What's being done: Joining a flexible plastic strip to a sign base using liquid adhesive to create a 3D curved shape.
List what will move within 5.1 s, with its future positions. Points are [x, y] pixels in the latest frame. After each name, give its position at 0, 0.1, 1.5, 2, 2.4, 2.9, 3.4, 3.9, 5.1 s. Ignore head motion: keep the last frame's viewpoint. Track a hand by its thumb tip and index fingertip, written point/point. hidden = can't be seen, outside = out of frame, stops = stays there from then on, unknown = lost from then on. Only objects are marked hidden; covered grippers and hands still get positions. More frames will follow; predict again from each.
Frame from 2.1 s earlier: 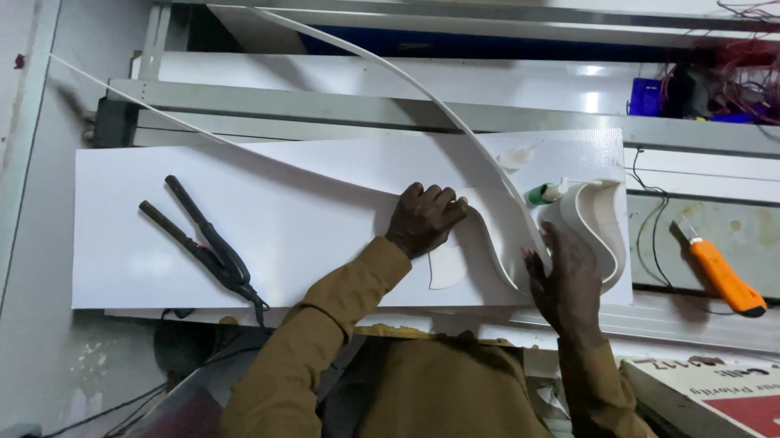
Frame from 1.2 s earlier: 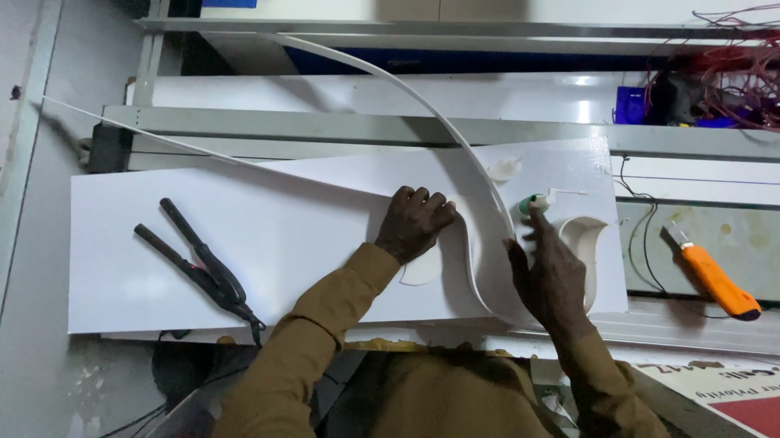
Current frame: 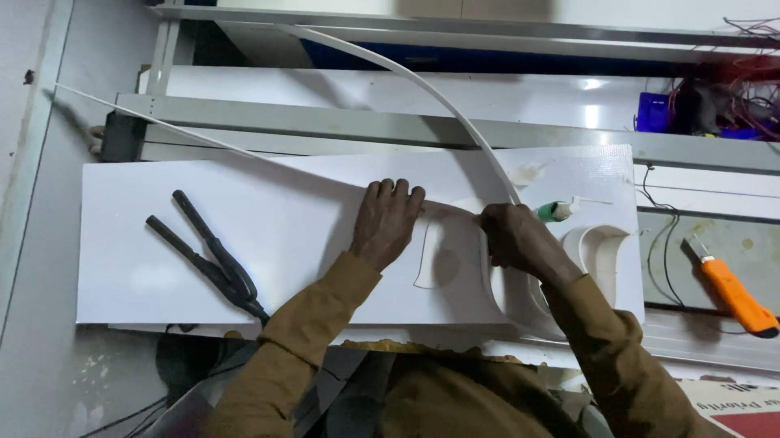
white curved sign piece with plastic strips: [502, 277] [502, 278] [479, 280] [460, 273] [464, 262] [477, 248] [474, 249] [479, 246] [473, 258]
left hand: [408, 210]/[416, 197] [410, 210]/[412, 200] [434, 225]/[424, 177] [414, 198]/[412, 186] [425, 201]/[424, 192] [449, 185]/[442, 177] [446, 187]/[441, 190] [440, 188]/[440, 188] [447, 185]/[443, 189]
right hand: [482, 227]/[476, 225] [481, 219]/[472, 208] [452, 219]/[447, 205] [445, 222]/[432, 213] [454, 223]/[446, 221] [467, 205]/[468, 208] [462, 193]/[458, 207] [471, 195]/[462, 193] [473, 216]/[472, 172]

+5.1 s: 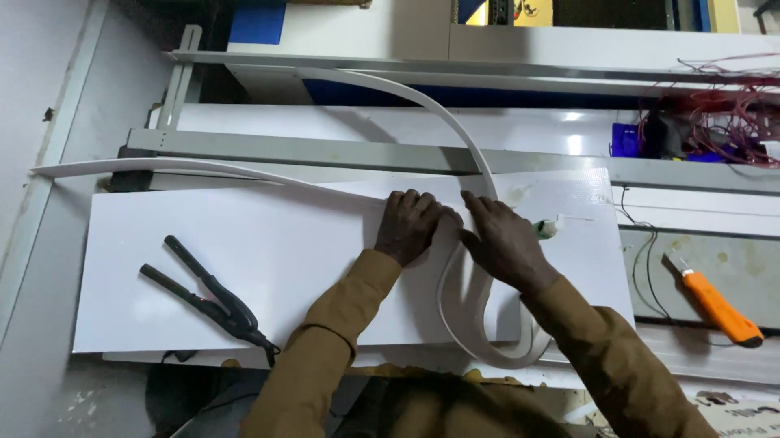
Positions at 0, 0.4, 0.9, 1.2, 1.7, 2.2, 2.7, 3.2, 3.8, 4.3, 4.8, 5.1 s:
white curved sign piece with plastic strips: [466, 277] [466, 273] [466, 268] [468, 271] [473, 260] [475, 246] [475, 235] stops
translucent glue bottle: [514, 195] [514, 195] [514, 195] [514, 195] [514, 195] [533, 166] [499, 160] [491, 164] [486, 162] [487, 160] [493, 161] [495, 162]
right hand: [464, 237]/[462, 196] [446, 213]/[442, 179] [447, 217]/[440, 180] [444, 231]/[438, 191] [572, 178]/[562, 160] [541, 168]/[521, 154] [497, 169]/[496, 153] [484, 171]/[480, 159] [478, 174]/[472, 159] [478, 172]/[473, 159] [485, 175]/[480, 161] [486, 178]/[481, 164]

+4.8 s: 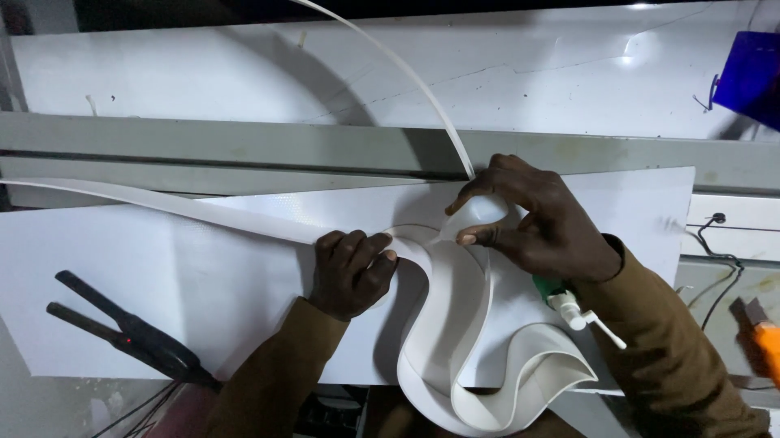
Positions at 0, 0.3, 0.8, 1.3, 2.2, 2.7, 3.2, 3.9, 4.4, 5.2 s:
white curved sign piece with plastic strips: [452, 302] [453, 301] [452, 304] [453, 301] [446, 308] [441, 318] [444, 309] stops
translucent glue bottle: [475, 215] [479, 216] [473, 213] [471, 204] [565, 204] [577, 260] [577, 273] stops
green spray bottle with white nozzle: [559, 299] [559, 299] [559, 299] [559, 299] [559, 299] [559, 299] [552, 316] [537, 392] [523, 343] [564, 358]
left hand: [384, 250]/[390, 256] [384, 250]/[389, 257] [385, 248]/[389, 256] [386, 249]/[387, 259] [375, 238]/[389, 252] [397, 241]/[386, 252] stops
right hand: [458, 243]/[453, 208] [460, 245]/[457, 208] [454, 241]/[452, 208] [451, 228]/[450, 199] [546, 209]/[565, 181] [589, 277]/[606, 226] [527, 341]/[550, 287] [571, 384]/[518, 344] [534, 283]/[506, 327] [568, 330]/[553, 341]

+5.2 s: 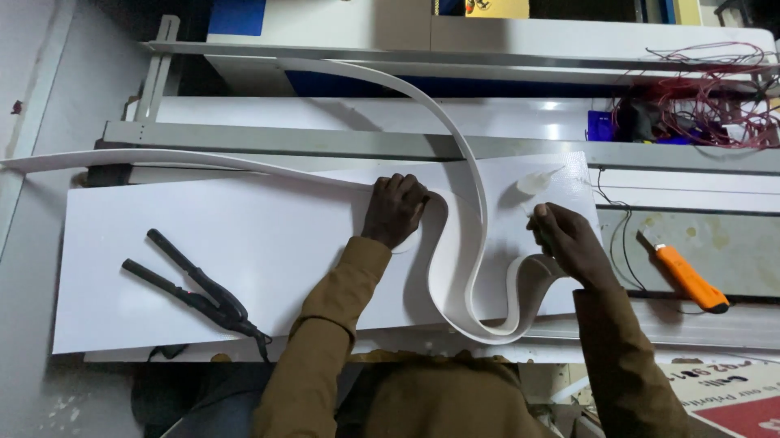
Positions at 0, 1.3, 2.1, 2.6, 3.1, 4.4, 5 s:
green spray bottle with white nozzle: [540, 227] [585, 207] stops
left hand: [422, 199]/[421, 197] [420, 201]/[420, 195] [434, 203]/[432, 200] [433, 200]/[433, 198] [436, 197]/[435, 196] [382, 214]/[401, 195] [392, 210]/[394, 182]
right hand: [537, 201]/[532, 235] [572, 223]/[605, 206] [523, 284]/[524, 285] [508, 286]/[501, 289] [457, 205]/[450, 194] [451, 201]/[461, 199] [446, 205]/[441, 181]

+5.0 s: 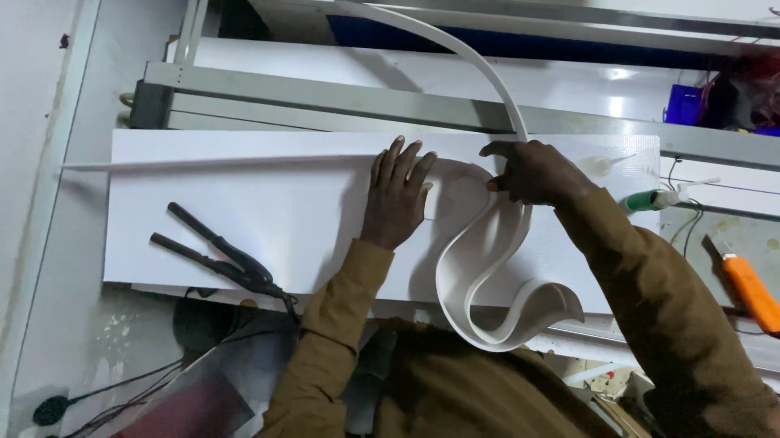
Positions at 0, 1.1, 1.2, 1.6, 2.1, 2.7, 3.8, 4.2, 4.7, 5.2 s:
white curved sign piece with plastic strips: [487, 237] [471, 258] [469, 255] [470, 259] [477, 264] [481, 265] [448, 252] [441, 252] [449, 244] [438, 247]
black hair straightener: [225, 255] [219, 257] [224, 260] [211, 315] [319, 290] [323, 332] hidden hidden hidden hidden
left hand: [428, 184]/[433, 155] [257, 279]/[218, 280] [262, 286]/[226, 285] [260, 316]/[231, 335] [345, 292]/[322, 299] [323, 320]/[316, 320] [423, 181]/[422, 180] [427, 176]/[425, 182] [425, 178]/[425, 182] [426, 174]/[431, 167]
right hand: [488, 185]/[485, 157] [415, 190]/[391, 168] [415, 185]/[397, 173] [415, 183]/[401, 169] [418, 187]/[399, 170] [415, 190]/[401, 168] [452, 223]/[457, 176] [450, 223]/[454, 182] [451, 225]/[430, 160] [447, 221]/[435, 158]

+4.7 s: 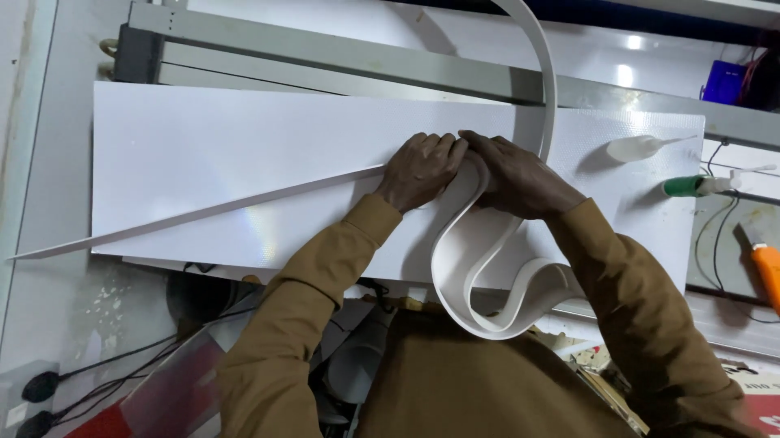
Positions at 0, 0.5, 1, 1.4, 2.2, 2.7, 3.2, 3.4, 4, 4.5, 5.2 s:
white curved sign piece with plastic strips: [475, 225] [462, 228] [480, 228] [479, 228] [446, 217] [458, 208] [461, 204] [462, 208] [432, 216] [430, 211] [426, 212]
left hand: [451, 152]/[452, 156] [452, 147]/[460, 140] [441, 158]/[455, 153] [436, 167]/[446, 163] [463, 152]/[473, 124] [443, 154]/[464, 131] [438, 151]/[425, 127] [440, 147]/[426, 133] [436, 149]/[424, 134] [448, 145]/[443, 131] [426, 129]/[415, 119]
right hand: [477, 205]/[461, 131] [472, 200]/[466, 129] [518, 96]/[497, 53] [532, 91]/[538, 42] [461, 204]/[455, 182] [489, 141]/[487, 129] [487, 139]/[486, 129] [483, 141]/[484, 130] [473, 152]/[471, 164] [491, 176]/[477, 137] [478, 189]/[467, 132]

